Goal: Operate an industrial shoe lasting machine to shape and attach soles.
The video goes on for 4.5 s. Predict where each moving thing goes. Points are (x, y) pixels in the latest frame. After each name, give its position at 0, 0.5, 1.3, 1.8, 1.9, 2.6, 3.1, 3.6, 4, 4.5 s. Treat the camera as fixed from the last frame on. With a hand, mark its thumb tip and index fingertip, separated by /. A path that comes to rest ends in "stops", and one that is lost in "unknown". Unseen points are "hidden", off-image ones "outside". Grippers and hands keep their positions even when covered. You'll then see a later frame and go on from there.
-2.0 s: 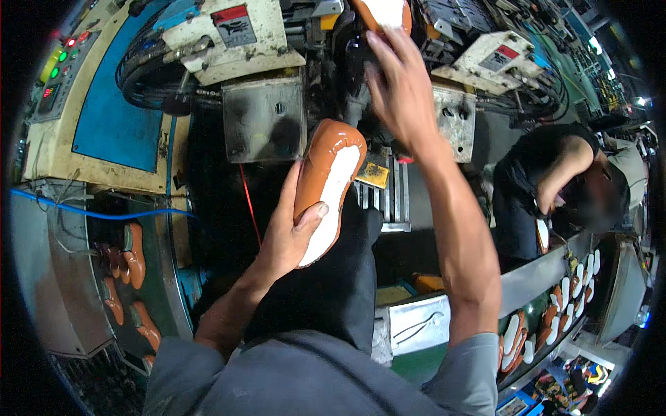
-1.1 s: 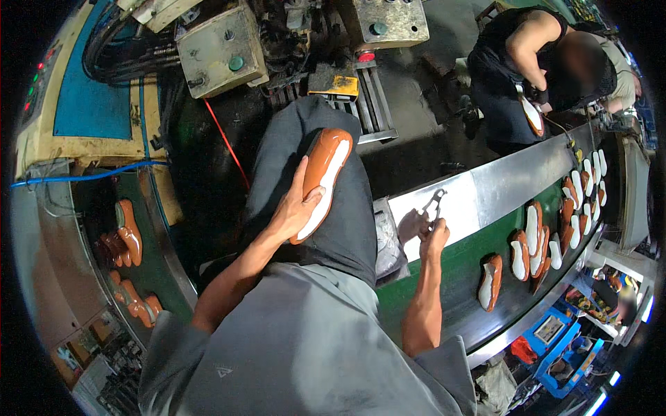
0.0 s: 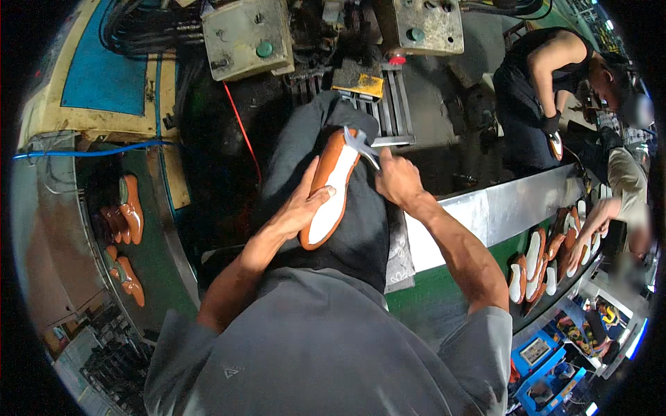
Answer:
brown shoe with white insole: (331, 188) (324, 188) (318, 191) (299, 200) (246, 212) (152, 306) (152, 286) stops
brown shoe with white insole: hidden hidden hidden hidden outside outside outside (349, 40) (334, 180) (325, 182)
metal lasting pliers: (364, 149) (412, 97) (374, 160) (335, 214) (356, 213) (340, 192) (370, 179) (415, 172) (391, 107) (347, 130)
left hand: (330, 195)/(318, 163) (323, 190)/(315, 163) (314, 190)/(317, 166) (307, 211)/(317, 166) (275, 216)/(282, 169) (169, 282)/(163, 276) outside (350, 58)/(330, 3) (341, 186)/(321, 147) (332, 174)/(316, 139)
right hand: (383, 165)/(389, 154) (382, 144)/(388, 131) (369, 189)/(378, 179) (363, 238)/(366, 225) (375, 227)/(377, 217) (372, 197)/(368, 192) (355, 205)/(358, 202) (393, 196)/(400, 195) (390, 138)/(400, 132) (377, 163)/(380, 152)

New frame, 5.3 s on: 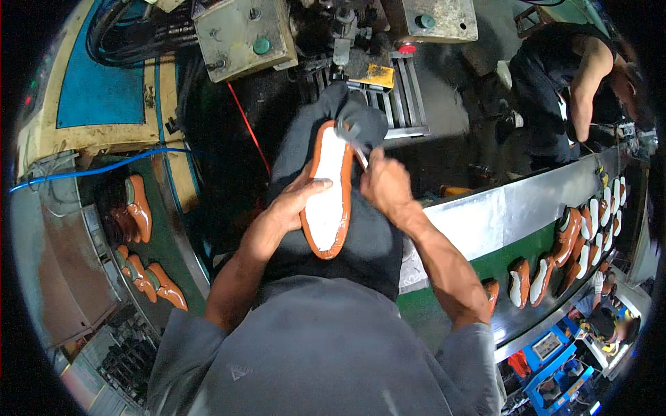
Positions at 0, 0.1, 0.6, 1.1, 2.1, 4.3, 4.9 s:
brown shoe with white insole: (329, 189) (325, 189) (322, 181) (358, 186) (340, 173) (319, 176) (317, 177)
metal lasting pliers: (356, 146) (362, 134) (392, 192) (453, 169) (353, 189) (359, 149) (319, 178)
left hand: (328, 185)/(333, 160) (321, 184)/(326, 164) (309, 190)/(345, 162) (320, 171)/(319, 144) (324, 199)/(308, 152) (316, 199)/(302, 172) (316, 198)/(293, 157)
right hand: (373, 174)/(378, 165) (379, 160)/(384, 151) (365, 222)/(372, 213) (444, 187)/(445, 181) (356, 221)/(360, 216) (332, 191)/(341, 193) (326, 191)/(334, 203)

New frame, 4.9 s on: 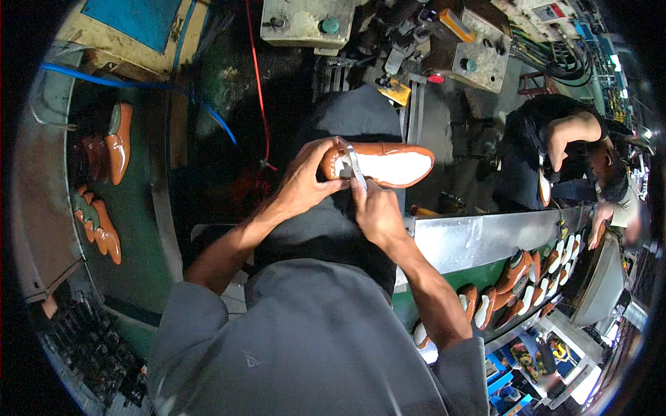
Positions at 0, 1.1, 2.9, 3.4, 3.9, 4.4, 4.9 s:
brown shoe with white insole: (379, 165) (362, 195) (117, 227) stops
metal lasting pliers: (353, 166) (469, 175) hidden (432, 246) stops
brown shoe with white insole: (421, 334) hidden hidden (410, 320) (409, 304) (477, 223) (418, 206)
left hand: (341, 184)/(335, 139) (358, 207)/(347, 165) (317, 174)/(324, 148) (387, 225)/(400, 220) (428, 251)/(442, 244) (436, 215)/(479, 197) (397, 229)/(428, 180)
right hand: (365, 181)/(362, 194) (415, 185)/(421, 181) (446, 252)/(436, 252) (400, 331)/(422, 332) (404, 302)/(409, 307) (404, 212)/(445, 189) (371, 197)/(414, 168)

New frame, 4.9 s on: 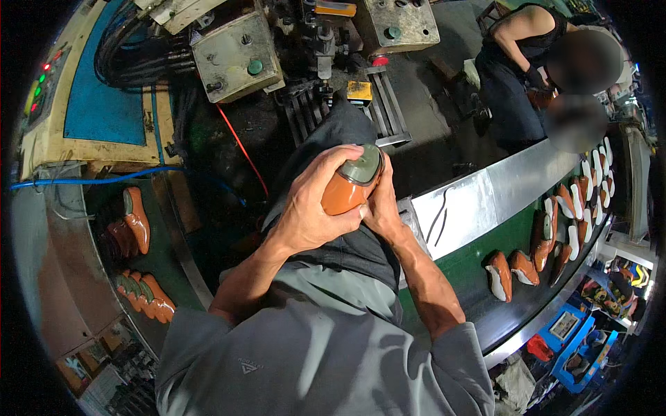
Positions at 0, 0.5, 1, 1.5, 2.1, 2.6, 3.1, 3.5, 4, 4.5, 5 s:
brown shoe with white insole: (353, 180) (365, 175) (359, 142) (351, 18) outside outside outside outside outside outside outside
black machine adjustment knob: hidden hidden hidden (153, 47) (153, 47) (149, 53) (149, 52) (156, 53) (158, 46) (152, 54) (148, 62)
left hand: (359, 210)/(360, 153) (365, 201)/(371, 148) (341, 108)/(335, 107) (337, 97)/(323, 96) (233, 83)/(227, 68) (155, 49)/(154, 36) (157, 46)/(153, 36) (168, 47)/(152, 40) (169, 58)/(172, 42) (156, 50)/(151, 46) (149, 59)/(146, 53)
right hand: (350, 194)/(374, 151) (357, 190)/(387, 149) (373, 201)/(351, 170) (376, 95)/(342, 45) (330, 13)/outside (338, 64)/(350, 28) (324, 48)/(316, 15) (319, 9)/outside (323, 8)/outside outside outside

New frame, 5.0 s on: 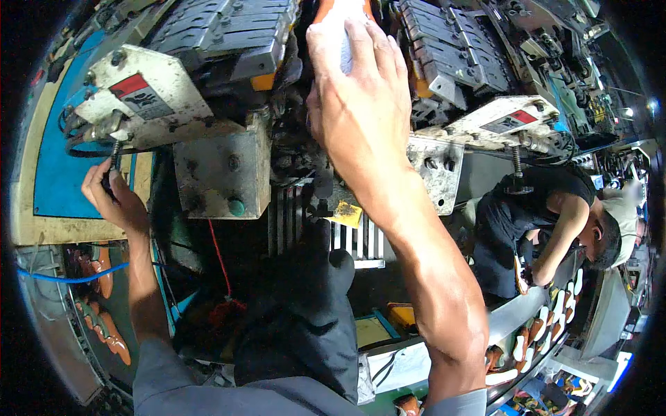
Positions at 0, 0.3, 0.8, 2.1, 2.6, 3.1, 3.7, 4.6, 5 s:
brown shoe with white insole: (341, 23) (362, 20) (357, 57) (357, 57) (357, 57) (357, 57) (357, 57) (344, 152) (194, 338)
brown shoe with white insole: outside outside outside (366, 399) (320, 388) (334, 384) (332, 342) (412, 316) (358, 151)
black machine adjustment knob: (109, 180) (119, 169) (110, 131) hidden hidden hidden hidden (110, 185) (110, 185)
left hand: (112, 170)/(108, 159) (121, 156)/(120, 147) (123, 107)/(119, 103) (366, 375)/(381, 374) (321, 406)/(331, 386) (334, 386)/(340, 353) (324, 287)/(329, 279) (351, 125)/(345, 109) (147, 320)/(216, 256)
right hand: (323, 76)/(321, 28) (338, 68)/(338, 21) (380, 401)/(390, 398) (340, 382)/(382, 350) (310, 352)/(348, 332) (325, 374)/(365, 331) (327, 369)/(314, 358) (382, 353)/(388, 339) (338, 228)/(328, 177)

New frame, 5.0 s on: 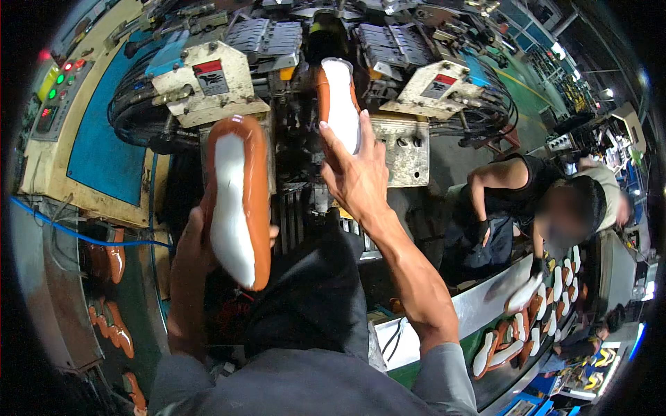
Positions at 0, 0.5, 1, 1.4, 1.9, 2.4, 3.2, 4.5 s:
brown shoe with white insole: (238, 200) (228, 276) (274, 237) (295, 206) (289, 239) (242, 305) (124, 340) hidden
brown shoe with white insole: (338, 104) (333, 108) (326, 61) (329, 65) (335, 71) stops
left hand: (193, 211)/(249, 182) (202, 270)/(236, 257) (253, 236)/(276, 230) (272, 210)/(295, 212) (274, 231)/(293, 223) (237, 301)/(239, 279) (124, 327)/(120, 317) (391, 343)/(396, 338)
right hand: (332, 168)/(323, 127) (324, 162)/(317, 123) (317, 93)/(316, 67) (312, 90)/(315, 68) (315, 184)/(315, 166) (291, 253)/(290, 240) (347, 269)/(344, 264) (392, 390)/(410, 394)

